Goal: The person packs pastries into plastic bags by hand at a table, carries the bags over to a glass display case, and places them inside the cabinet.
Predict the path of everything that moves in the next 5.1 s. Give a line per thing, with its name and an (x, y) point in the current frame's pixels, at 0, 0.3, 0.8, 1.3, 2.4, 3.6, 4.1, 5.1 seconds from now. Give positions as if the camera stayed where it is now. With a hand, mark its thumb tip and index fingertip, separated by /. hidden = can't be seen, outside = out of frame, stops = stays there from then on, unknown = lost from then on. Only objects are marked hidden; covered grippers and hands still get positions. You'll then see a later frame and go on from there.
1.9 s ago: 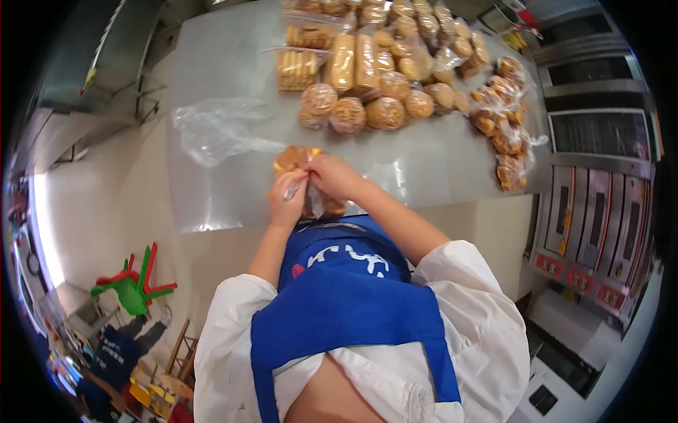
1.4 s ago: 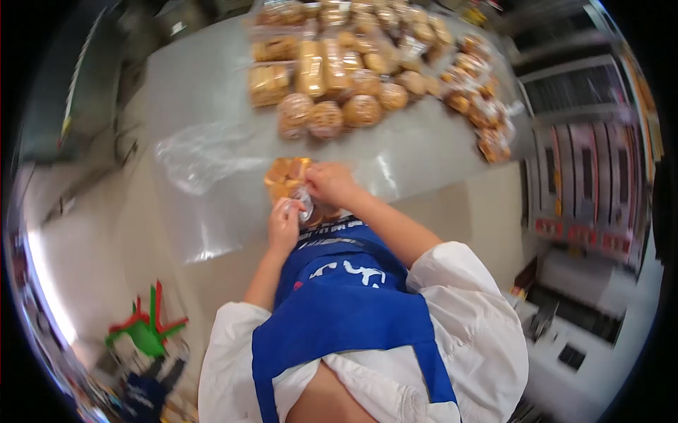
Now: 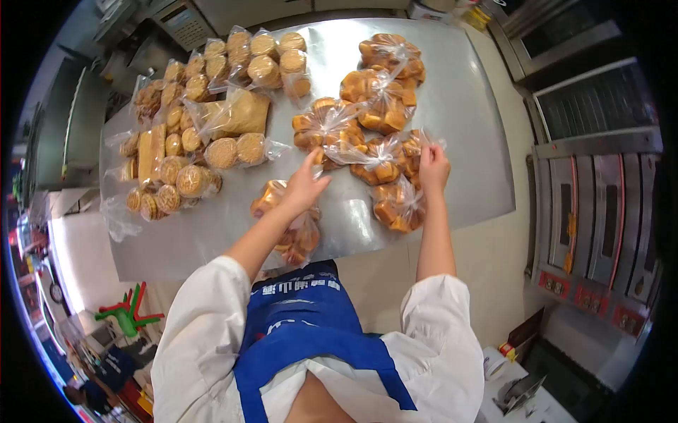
clear bag of golden bread pieces: (288, 222) (315, 211) (274, 240) (141, 357) (100, 343) (82, 344) (93, 368) (129, 417)
clear bag of golden bread pieces: (375, 163) (378, 159) (271, 243) (128, 381) (79, 339) (78, 350) (95, 374) (126, 416)
clear bag of golden bread pieces: (416, 154) (420, 155) (370, 154) (154, 263) (71, 284) (67, 322) (90, 355) (121, 403)
clear bag of golden bread pieces: (399, 205) (398, 208) (363, 237) (169, 309) (71, 287) (63, 312) (83, 348) (114, 400)
left hand: (327, 174)/(319, 154) (345, 157)/(339, 147) (258, 222)/(265, 229) (126, 365)/(132, 366) (86, 345)/(88, 345) (80, 354)/(80, 353) (95, 380)/(93, 379) (128, 422)/outside
right hand: (426, 143)/(427, 147) (429, 163)/(428, 164) (374, 181)/(373, 180) (125, 280)/(130, 281) (56, 283)/(57, 283) (58, 322)/(59, 322) (81, 359)/(82, 359) (114, 407)/(114, 408)

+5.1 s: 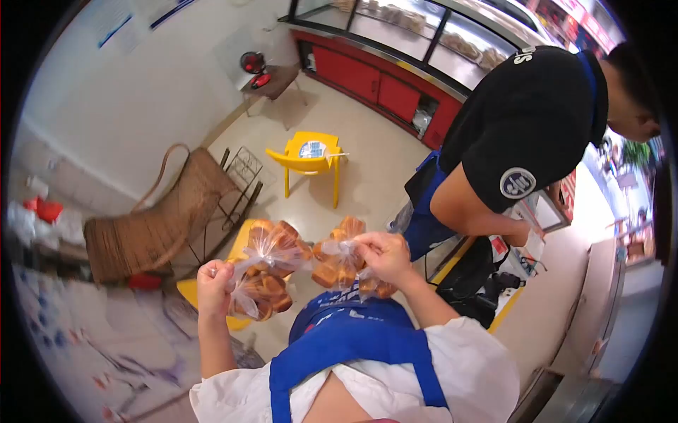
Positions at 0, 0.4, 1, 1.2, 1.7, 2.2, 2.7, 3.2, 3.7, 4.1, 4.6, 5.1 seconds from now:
clear bag of golden bread pieces: (257, 293) (263, 143) (373, 21) (408, 3) (469, 1) (479, 9) (477, 10) (480, 7) (480, 7) hidden hidden hidden
clear bag of golden bread pieces: (275, 247) (297, 115) (402, 17) (438, 4) (492, 12) (500, 20) (497, 21) (497, 21) (497, 21) hidden hidden hidden
clear bag of golden bread pieces: (339, 259) (348, 132) (442, 24) (474, 16) (521, 25) (518, 29) (514, 31) (514, 31) (514, 31) hidden hidden hidden
clear bag of golden bread pieces: (373, 281) (380, 155) (463, 48) (495, 43) (535, 44) (535, 45) (536, 48) (531, 42) (531, 42) hidden hidden hidden
left hand: (230, 261)/(221, 274) (258, 81)/(251, 89) outside outside outside outside outside (457, 27)/(461, 24) (429, 68)/(436, 75) (355, 148)/(352, 159) unknown
right hand: (359, 242)/(357, 239) (379, 81)/(379, 82) (467, 0)/outside outside (535, 13)/(536, 14) (532, 15)/(533, 16) (553, 25)/(548, 24) (520, 40)/(528, 40) (385, 111)/(386, 118) (340, 157)/(340, 166) (288, 260)/(286, 271) (321, 328)/(323, 334)

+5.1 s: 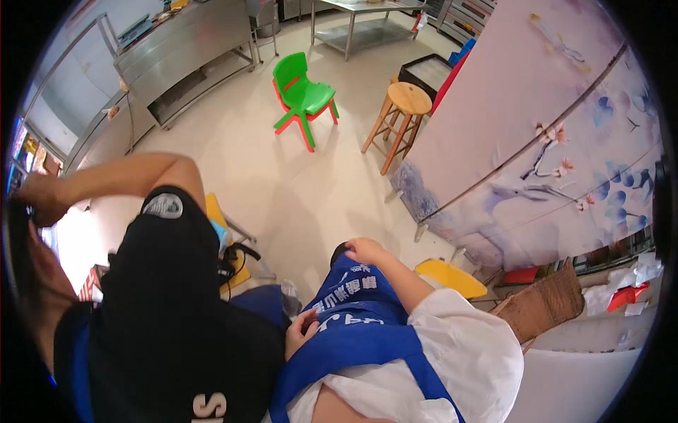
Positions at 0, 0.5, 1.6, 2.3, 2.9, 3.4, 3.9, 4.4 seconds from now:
left hand: (314, 322)/(310, 309) (310, 191)/(304, 184) (377, 26)/(379, 26) (373, 8)/(373, 8) outside outside outside outside
right hand: (348, 253)/(348, 245) (346, 158)/(343, 158) (413, 65)/(414, 67) (401, 16)/(402, 17) (446, 32)/(447, 33) outside outside outside

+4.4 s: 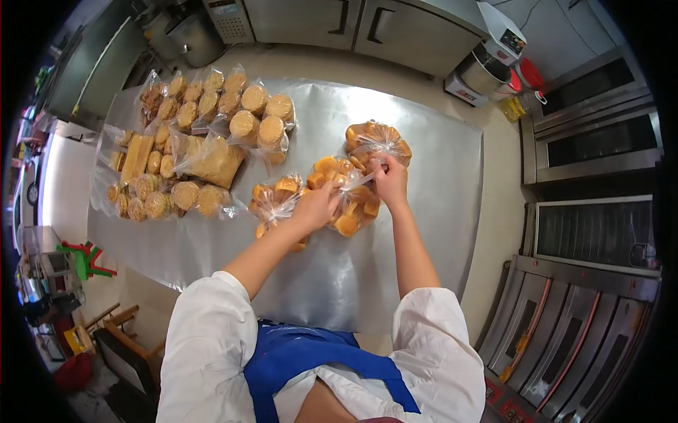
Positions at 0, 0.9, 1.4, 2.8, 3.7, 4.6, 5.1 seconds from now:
clear bag of golden bread pieces: (279, 209) (263, 230) (189, 382) (125, 364) (93, 332) (91, 326) (95, 327)
clear bag of golden bread pieces: (345, 195) (318, 224) (180, 365) (112, 353) (84, 321) stops
clear bag of golden bread pieces: (377, 146) (371, 165) (241, 297) (80, 293) (68, 254) (81, 247) (94, 250)
left hand: (337, 199)/(338, 178) (282, 242)/(284, 248) (166, 387)/(178, 389) (97, 361)/(103, 362) (71, 328)/(75, 329) (70, 323)/(74, 324) (74, 320)/(79, 321)
right hand: (374, 160)/(376, 154) (384, 161)/(374, 169) (202, 305)/(210, 310) (63, 290)/(67, 294) (54, 250)/(58, 254) (68, 244)/(70, 247) (82, 251)/(84, 248)

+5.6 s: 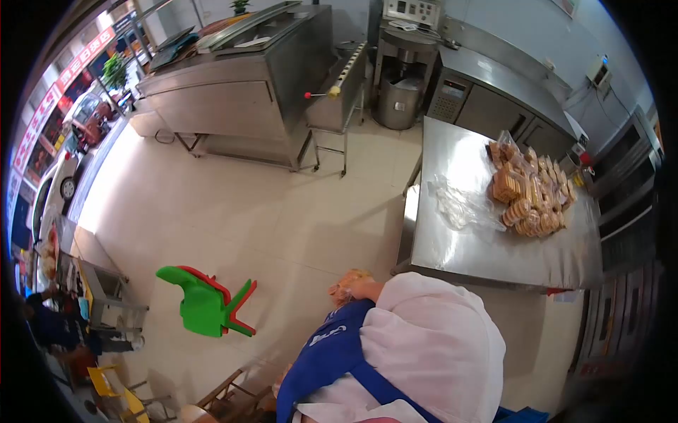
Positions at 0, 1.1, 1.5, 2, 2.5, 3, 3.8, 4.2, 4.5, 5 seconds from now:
clear bag of golden bread pieces: hidden hidden hidden hidden hidden hidden outside outside outside (129, 415)
clear bag of golden bread pieces: hidden (311, 394) (319, 396) (326, 400) (335, 401) (344, 403) (219, 422) (176, 415) (150, 411) (118, 401)
clear bag of golden bread pieces: (349, 288) (359, 272) (348, 275) (356, 274) (352, 271) (347, 274) (276, 281) (194, 303) (144, 331) (105, 357)
left hand: (272, 378)/(279, 380) (313, 395)/(319, 394) (322, 397)/(328, 395) (327, 400)/(334, 398) (335, 402)/(341, 400) (342, 408)/(350, 406) outside outside (145, 422)/(153, 422) (114, 410)/(120, 412)
right hand: (354, 293)/(354, 293) (372, 275)/(374, 272) (363, 273)/(364, 270) (358, 276)/(361, 274) (364, 266)/(367, 263) (352, 268)/(355, 263) (269, 269)/(279, 266) (180, 285)/(189, 286) (133, 315)/(139, 319) (95, 347)/(100, 351)

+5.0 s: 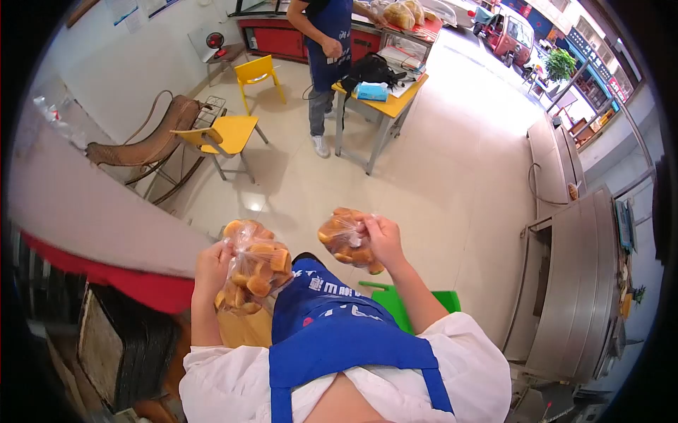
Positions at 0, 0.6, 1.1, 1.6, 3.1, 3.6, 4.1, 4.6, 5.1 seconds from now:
clear bag of golden bread pieces: (239, 296) (220, 142) (227, 77) (238, 42) (280, 23) (286, 23) (318, 36) (420, 78) (500, 115)
clear bag of golden bread pieces: (257, 259) (236, 119) (240, 67) (251, 37) (297, 26) (300, 28) (339, 43) (439, 94) (513, 133)
clear bag of golden bread pieces: (350, 239) (270, 100) (266, 51) (276, 27) (311, 33) (316, 40) (342, 65) (443, 127) (524, 158)
left hand: (229, 242)/(230, 253) (225, 116)/(226, 124) (230, 64)/(229, 70) (247, 34)/(245, 38) (298, 20)/(295, 23) (301, 27)/(298, 30) (347, 35)/(342, 38) (447, 88)/(441, 91) (515, 128)/(510, 130)
right hand: (367, 215)/(357, 219) (283, 91)/(278, 98) (269, 48)/(264, 52) (278, 26)/(276, 29) (316, 31)/(312, 36) (324, 40)/(322, 44) (357, 64)/(356, 68) (461, 136)/(455, 136) (534, 162)/(529, 162)

